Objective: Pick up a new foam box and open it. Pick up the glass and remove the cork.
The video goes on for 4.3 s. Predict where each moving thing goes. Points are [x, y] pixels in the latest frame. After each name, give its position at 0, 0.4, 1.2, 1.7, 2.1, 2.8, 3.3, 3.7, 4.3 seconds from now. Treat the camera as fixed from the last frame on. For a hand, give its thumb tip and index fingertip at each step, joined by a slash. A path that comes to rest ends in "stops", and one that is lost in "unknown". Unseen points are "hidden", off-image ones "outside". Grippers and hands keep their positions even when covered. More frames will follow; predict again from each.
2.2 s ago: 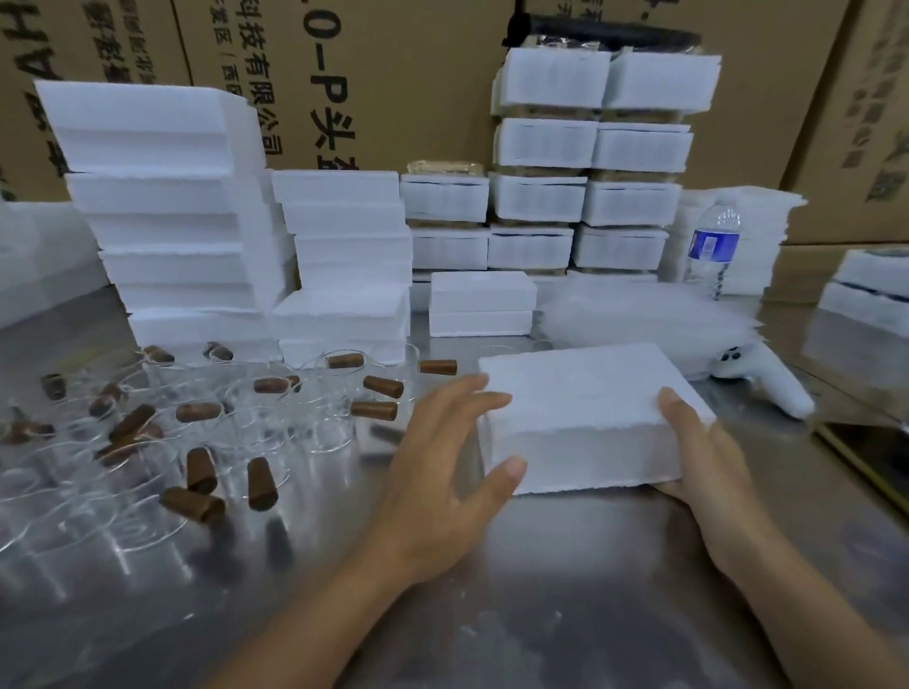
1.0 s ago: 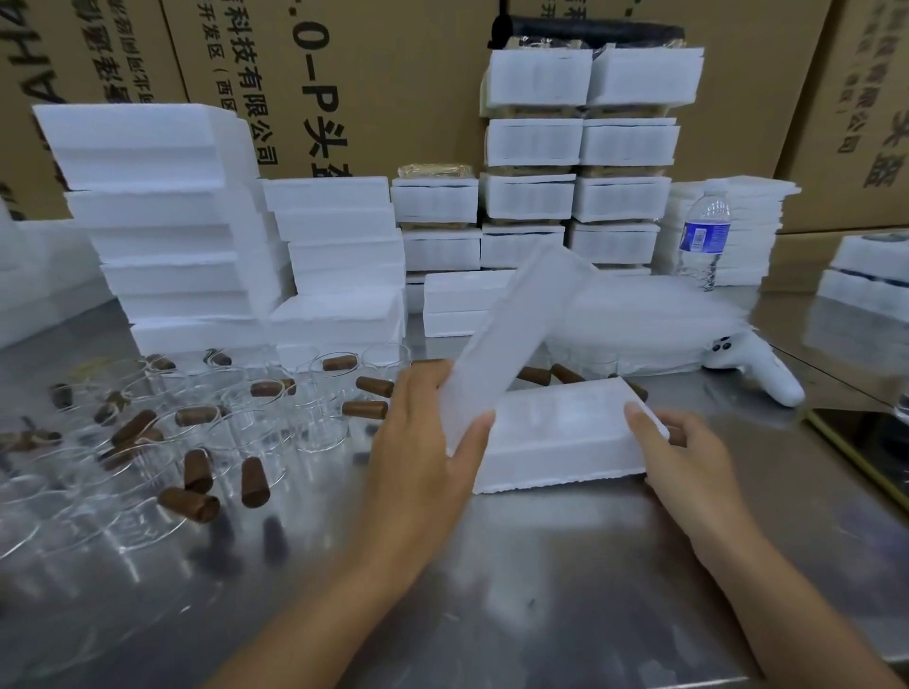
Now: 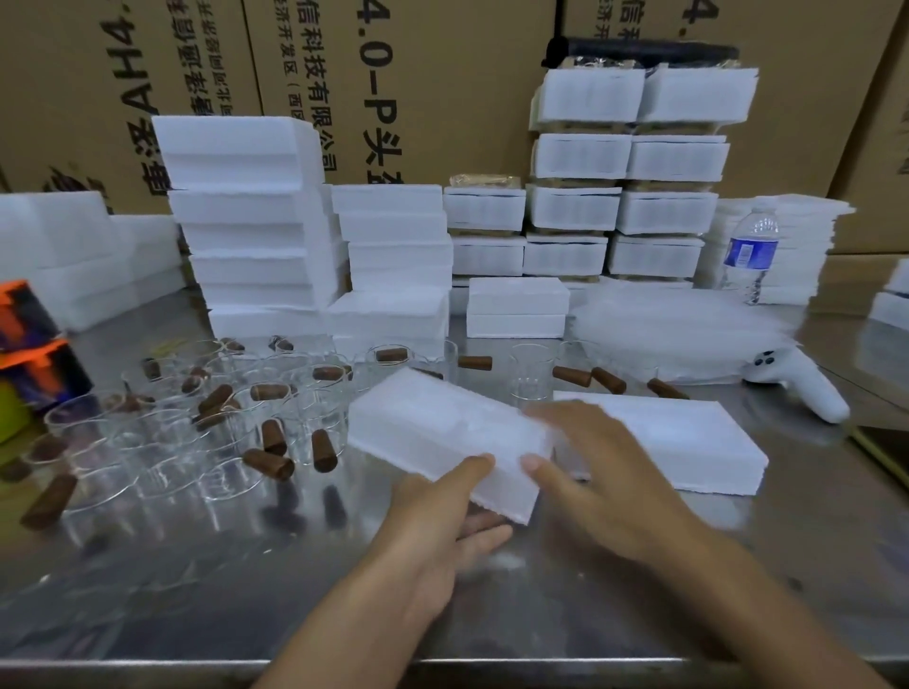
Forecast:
white foam box lid: [447, 440] [465, 447] [468, 439] [471, 431] stops
glass cup with wooden handle: [531, 369] [531, 369] [529, 369] [500, 320] [463, 332] [429, 309] [384, 287] [401, 295] [521, 326]
bubble wrap bag: hidden hidden hidden hidden hidden [668, 317] [448, 412] [471, 448] [471, 448]
left hand: [493, 456]/[475, 456] [504, 483]/[502, 503] [468, 453]/[480, 423] [486, 351]/[460, 318] [464, 331]/[463, 328] [429, 325]/[436, 312] [380, 288]/[398, 282] [401, 303]/[411, 288] [538, 372]/[486, 310]
right hand: [516, 451]/[513, 411] [512, 470]/[504, 445] [569, 361]/[575, 368] [539, 320]/[539, 343] [534, 304]/[531, 325] [658, 314]/[653, 324] [438, 393]/[443, 395] [480, 346]/[511, 285] [560, 338]/[550, 340]

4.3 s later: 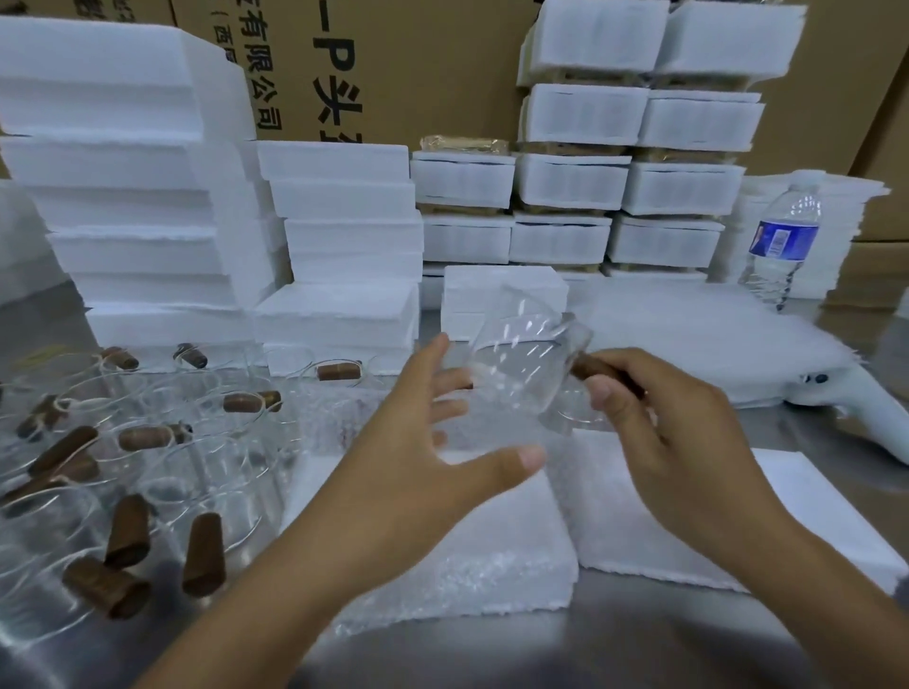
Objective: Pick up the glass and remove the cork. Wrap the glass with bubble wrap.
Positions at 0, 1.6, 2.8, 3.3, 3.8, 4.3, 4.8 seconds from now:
glass cup with wooden handle: [523, 355] [563, 408] hidden [596, 339] [486, 356] [439, 335] [455, 341]
bubble wrap bag: [454, 519] [475, 387] [619, 388] [634, 408] [559, 344] [531, 291] [523, 265]
left hand: [556, 448]/[467, 323] [598, 361]/[608, 357] [524, 332]/[524, 347] [601, 354]/[560, 319] [479, 311]/[504, 324] [425, 320]/[478, 298] [485, 352]/[445, 281]
right hand: [580, 370]/[565, 373] [588, 406]/[578, 426] unknown

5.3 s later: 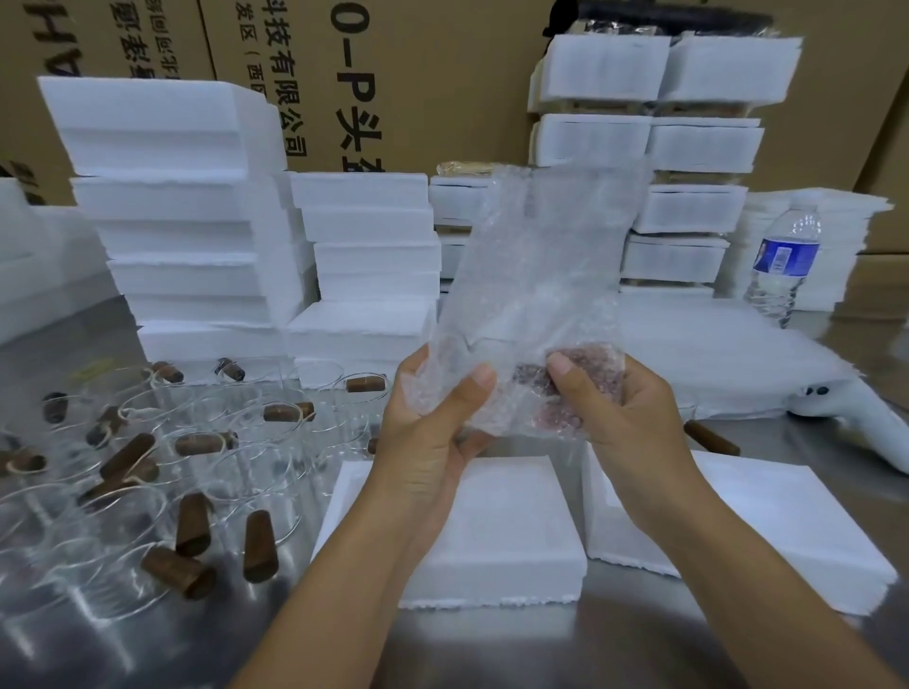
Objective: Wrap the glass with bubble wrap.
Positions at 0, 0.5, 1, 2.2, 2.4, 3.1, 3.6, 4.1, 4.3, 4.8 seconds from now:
glass cup with wooden handle: [473, 376] [523, 400] [532, 413] [541, 434] [547, 435] [533, 433] [530, 431] [543, 442] [530, 414] [571, 415]
bubble wrap bag: [528, 310] [578, 342] [560, 361] [576, 415] [581, 426] [548, 421] [538, 416] [562, 446] [560, 410] [605, 420]
left hand: [506, 378]/[469, 332] [555, 424]/[506, 349] [572, 442]/[529, 375] [598, 474]/[541, 354] [606, 461]/[565, 384] [588, 457]/[548, 388] [591, 459]/[556, 399] [599, 470]/[556, 405] [582, 438]/[521, 399] [602, 465]/[510, 320]
right hand: [558, 357]/[545, 357] [592, 351]/[566, 361] [581, 381]/[548, 404] [567, 407]/[518, 432] [571, 405]/[546, 387] [562, 419]/[569, 350] [579, 407]/[546, 359] [579, 394]/[517, 415] [628, 374]/[593, 346] [607, 375]/[591, 382]

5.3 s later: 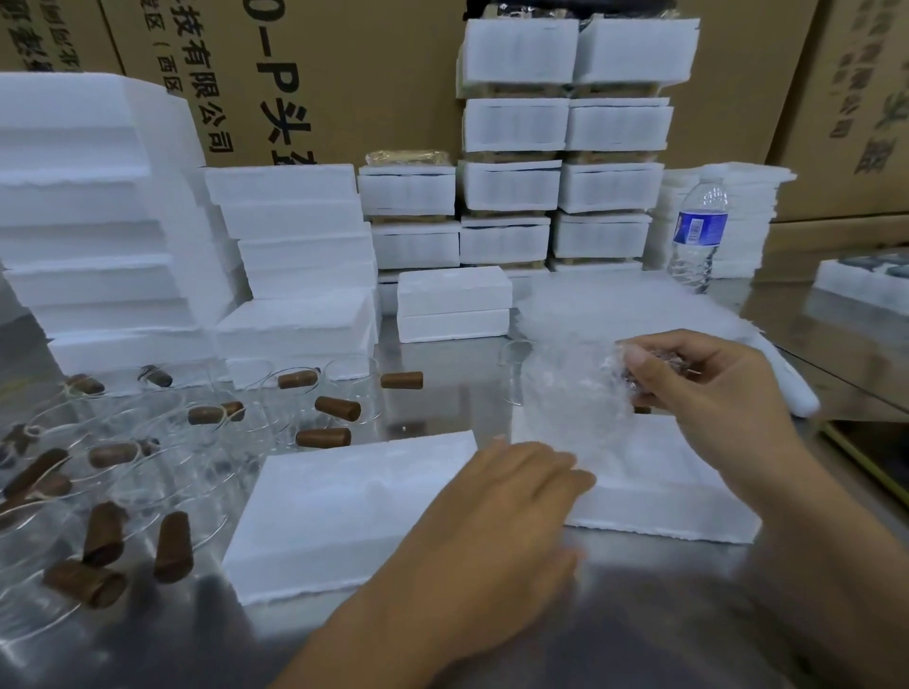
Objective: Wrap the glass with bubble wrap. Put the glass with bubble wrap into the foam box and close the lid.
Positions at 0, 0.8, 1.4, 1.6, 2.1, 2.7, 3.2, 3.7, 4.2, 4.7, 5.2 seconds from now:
white foam box lid: [348, 511] [348, 511] [348, 511] [345, 516] [424, 474] [611, 304] [560, 399] [560, 421] [551, 421] [555, 430] [556, 433]
white foam box base: [646, 483] [646, 483] [646, 483] [646, 483] [646, 483] [646, 483] [646, 483] [646, 483] [578, 522] [568, 524] [561, 523]
glass cup with wooden handle: [575, 393] [567, 441] [565, 452] [565, 452] [565, 452] [565, 452] hidden hidden hidden hidden hidden
bubble wrap bag: [579, 393] [581, 443] [603, 471] [603, 471] [603, 471] [603, 471] [603, 471] hidden hidden hidden hidden
left hand: [585, 571]/[592, 498] [559, 502]/[561, 426] [552, 503]/[533, 407] [510, 562]/[497, 491] [497, 418]/[509, 315] [627, 332]/[550, 267] [425, 387]/[442, 404] [445, 404]/[450, 411] [446, 398]/[471, 357] [449, 417]/[469, 371] [453, 418]/[466, 431]
right hand: [619, 349]/[617, 347] [595, 424]/[608, 411] [636, 393]/[632, 401] [660, 385]/[658, 392] [637, 397]/[636, 395] [709, 344]/[654, 360] [670, 366]/[667, 393] [659, 386]/[637, 403] [655, 390]/[648, 405] [635, 394]/[627, 428] [650, 398]/[626, 426]

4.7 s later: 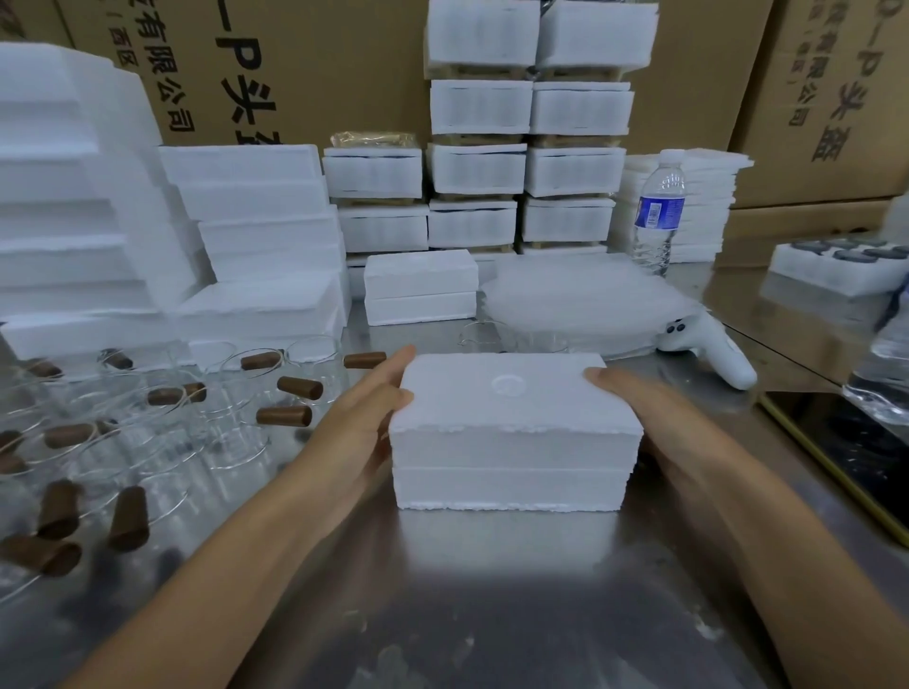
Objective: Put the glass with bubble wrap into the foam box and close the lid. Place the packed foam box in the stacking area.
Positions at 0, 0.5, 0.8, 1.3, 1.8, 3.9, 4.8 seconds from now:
white foam box lid: [514, 406] [514, 410] [512, 414] [477, 392] [405, 317] [224, 171] [224, 171]
white foam box base: [511, 487] [508, 492] [500, 499] [462, 488] [413, 394] [224, 200] [224, 200]
left hand: [406, 393]/[424, 348] [409, 393]/[422, 406] [430, 394]/[442, 423] [386, 377]/[415, 388] [332, 345]/[380, 335] unknown
right hand: [580, 367]/[574, 400] [592, 371]/[573, 398] [590, 380]/[586, 410] [604, 359]/[548, 369] [425, 387]/[502, 317] unknown

